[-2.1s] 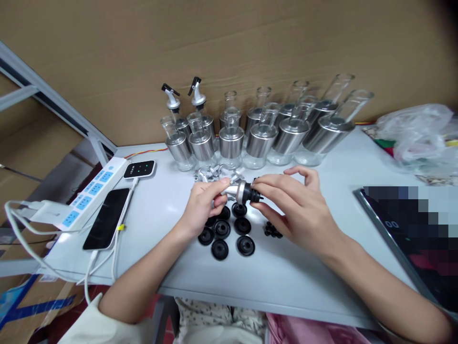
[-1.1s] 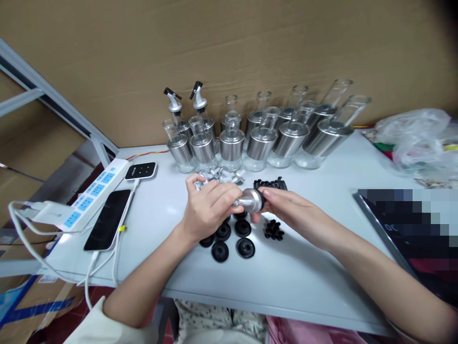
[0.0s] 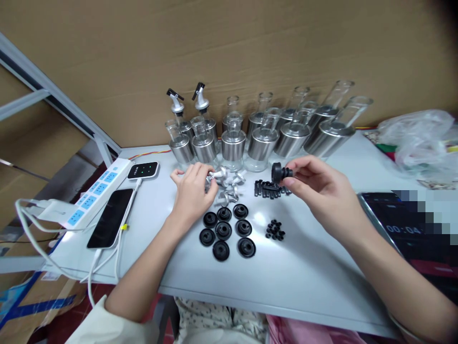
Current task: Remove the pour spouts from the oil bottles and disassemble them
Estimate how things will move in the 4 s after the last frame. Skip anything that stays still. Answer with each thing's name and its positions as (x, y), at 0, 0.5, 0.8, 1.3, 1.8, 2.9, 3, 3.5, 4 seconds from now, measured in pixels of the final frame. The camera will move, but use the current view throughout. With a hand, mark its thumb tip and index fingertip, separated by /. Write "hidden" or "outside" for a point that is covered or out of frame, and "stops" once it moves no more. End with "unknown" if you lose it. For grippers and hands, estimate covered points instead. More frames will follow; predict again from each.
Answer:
black ribbed stopper: (281, 173) (276, 174) (262, 187) (247, 224) stops
left hand: (211, 179)/(214, 177) (218, 196)/(221, 177) (219, 193)/(223, 178) (223, 200)/(224, 177) (230, 197)/(223, 170) (226, 186)/(219, 164) (226, 186)/(219, 164) (226, 186)/(220, 164) (215, 176)/(188, 148)
right hand: (279, 179)/(289, 176) (277, 180)/(284, 177) (266, 193)/(269, 186) (252, 227)/(245, 224) (248, 205)/(240, 196) (221, 140)/(221, 133) (218, 127)/(217, 119) (192, 96)/(198, 92) unknown

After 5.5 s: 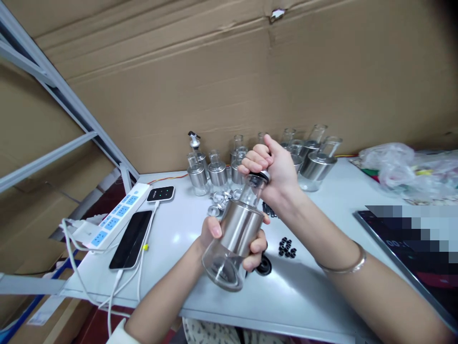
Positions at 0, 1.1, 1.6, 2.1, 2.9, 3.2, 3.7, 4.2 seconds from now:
glass oil bottle with steel sleeve: (237, 234) (199, 176) (207, 166) (219, 171) (220, 174) stops
glass oil bottle with steel sleeve: (218, 173) (218, 173) (220, 165) (218, 158) stops
silver pour spout with black stopper: (260, 172) (289, 157) (298, 151) (305, 147) (292, 156) (262, 195) (251, 212) (249, 215)
black spout lever: hidden hidden hidden hidden (309, 148) (278, 184) (264, 202) hidden
left hand: (222, 228)/(264, 222) (210, 184)/(192, 167) (219, 175)/(199, 166) (225, 177)/(215, 165) (209, 186)/(193, 168) (260, 218)/(246, 189) (259, 220)/(252, 208) (257, 219)/(254, 206)
right hand: (273, 114)/(274, 162) (278, 121)/(304, 143) (292, 113)/(316, 137) (306, 107)/(325, 133) (302, 117)/(316, 142) (264, 192)/(276, 185) (251, 209)/(258, 207) (257, 208)/(265, 206)

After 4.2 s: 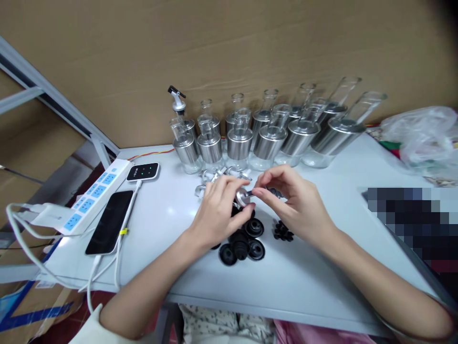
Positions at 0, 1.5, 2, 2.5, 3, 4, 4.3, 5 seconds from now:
silver pour spout with black stopper: (243, 198) (231, 205) (228, 203) (228, 202) (229, 202) (242, 211) (245, 208) (252, 203)
black spout lever: hidden (302, 182) (307, 194) (310, 195) (304, 189) hidden hidden hidden
left hand: (252, 203)/(249, 188) (240, 198)/(235, 204) (237, 196)/(233, 202) (237, 196)/(232, 201) (237, 197)/(233, 202) (265, 228)/(239, 212) (257, 215)/(243, 206) (258, 216)/(252, 195)
right hand: (254, 190)/(264, 188) (306, 179)/(312, 183) (306, 182)/(306, 184) (309, 186)/(306, 182) (300, 184)/(302, 183) (254, 195)/(259, 210) (255, 193)/(274, 214) (265, 182)/(282, 204)

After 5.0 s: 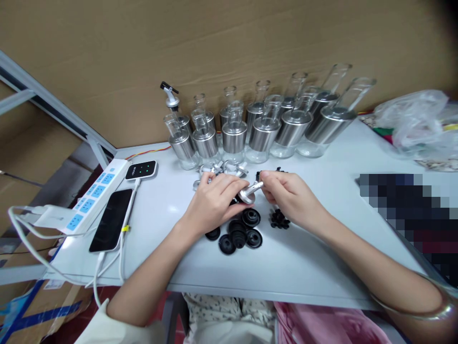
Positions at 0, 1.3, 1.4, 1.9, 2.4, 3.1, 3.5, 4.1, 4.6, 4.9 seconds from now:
silver pour spout with black stopper: (248, 194) (248, 198) (250, 200) (241, 191) (223, 176) stops
small black spout cap: hidden hidden hidden (263, 172) (270, 199) (271, 206) (268, 215) hidden hidden hidden
pile of small black caps: (279, 219) (279, 219) (279, 219) (279, 219) (279, 219) (279, 219) (279, 219) (282, 226) stops
left hand: (253, 206)/(247, 186) (246, 186)/(253, 211) (248, 188)/(253, 216) (237, 175)/(252, 201) (216, 164)/(232, 181) stops
right hand: (259, 172)/(276, 193) (272, 188)/(267, 202) (272, 194)/(267, 203) (268, 174)/(264, 178) (268, 204)/(277, 203) (266, 205)/(279, 215) (262, 217)/(269, 221) (263, 219)/(270, 223) (267, 225)/(264, 212) (292, 237)/(270, 207)

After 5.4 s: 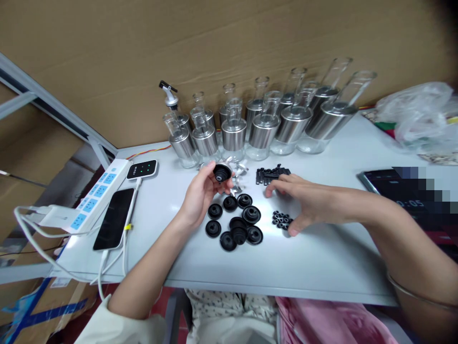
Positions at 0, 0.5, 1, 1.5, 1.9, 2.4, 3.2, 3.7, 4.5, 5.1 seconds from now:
small black spout cap: hidden hidden hidden hidden hidden (298, 230) (300, 225) (289, 224) (289, 226) hidden
left hand: (215, 161)/(231, 177) (216, 161)/(232, 177) (216, 161)/(232, 177) (215, 162)/(232, 177) (218, 162)/(232, 178) (220, 168)/(228, 177) (220, 168)/(227, 180) (220, 168)/(226, 180) (221, 168)/(227, 180) (223, 169)/(230, 181)
right hand: (286, 233)/(269, 200) (299, 226)/(305, 220) (299, 221)/(304, 213) (297, 220)/(303, 208) (293, 221)/(299, 208) (305, 233)/(303, 233) (302, 231)/(304, 233) (296, 230)/(291, 229) (285, 229)/(287, 212) (278, 227)/(274, 213)

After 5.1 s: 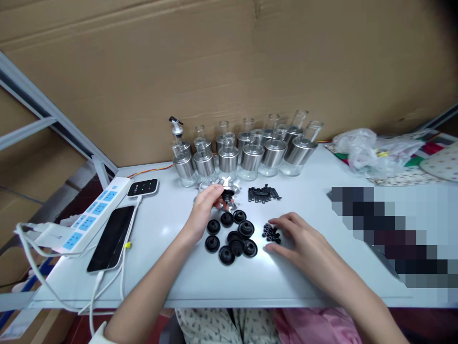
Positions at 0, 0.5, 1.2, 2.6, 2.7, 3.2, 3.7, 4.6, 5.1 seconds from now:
silver pour spout with black stopper: (228, 192) (228, 193) (228, 193) (228, 194) (230, 192) (234, 188) (242, 190) (232, 194) (234, 202)
pile of small black caps: (271, 233) (275, 235) (280, 237) stops
left hand: (224, 187)/(228, 198) (225, 188)/(228, 198) (225, 189)/(228, 197) (226, 190)/(229, 196) (228, 191)/(230, 194) (235, 192)/(234, 188) (233, 201)/(235, 197) (234, 203)/(219, 199) (241, 211)/(223, 207)
right hand: (270, 240)/(266, 227) (262, 231)/(259, 239) (274, 244)/(269, 229) (305, 216)/(280, 197) (286, 207)/(271, 198) (240, 190)/(242, 191) (243, 176)/(256, 196) (233, 179)/(252, 206) (232, 186)/(254, 208)

